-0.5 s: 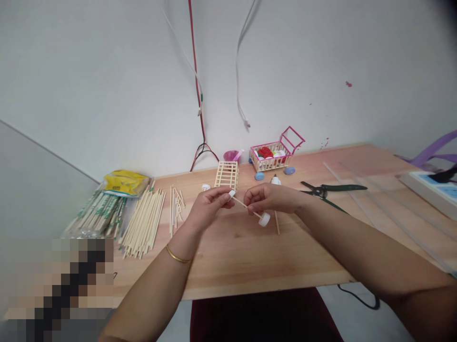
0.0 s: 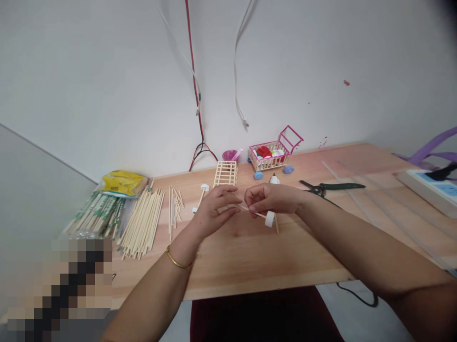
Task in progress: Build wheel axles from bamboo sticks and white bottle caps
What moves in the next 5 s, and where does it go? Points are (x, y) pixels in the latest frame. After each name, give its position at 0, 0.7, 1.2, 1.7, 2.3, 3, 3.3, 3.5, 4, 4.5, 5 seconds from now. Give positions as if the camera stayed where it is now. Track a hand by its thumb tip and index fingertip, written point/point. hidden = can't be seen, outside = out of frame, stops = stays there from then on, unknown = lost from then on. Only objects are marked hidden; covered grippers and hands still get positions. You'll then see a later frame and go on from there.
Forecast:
bamboo axle with two white bottle caps: (251, 211) (244, 198) (246, 185) (246, 189) (244, 210) (245, 212) (244, 211) (245, 204) (248, 216) stops
left hand: (238, 209)/(243, 201) (242, 206)/(246, 204) (242, 212)/(243, 194) (240, 211)/(243, 195) (233, 198)/(233, 187) (233, 198)/(236, 190) (234, 199)/(235, 189) (228, 194)/(225, 182) (225, 190)/(225, 186) (196, 178)/(198, 178) (204, 181)/(206, 199)
right hand: (250, 212)/(252, 209) (245, 201)/(243, 200) (247, 187)/(247, 189) (244, 191)/(246, 194) (242, 207)/(241, 210) (241, 210)/(240, 211) (242, 208)/(240, 210) (241, 203)/(243, 205) (249, 216)/(247, 215) (251, 213)/(251, 213) (245, 196)/(250, 198)

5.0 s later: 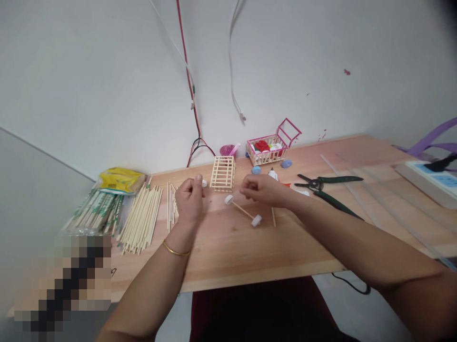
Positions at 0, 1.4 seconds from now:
single short bamboo stick: (273, 215) (253, 190)
left hand: (200, 177)/(202, 194) (202, 177)/(201, 185)
right hand: (241, 191)/(246, 193) (253, 193)/(257, 195)

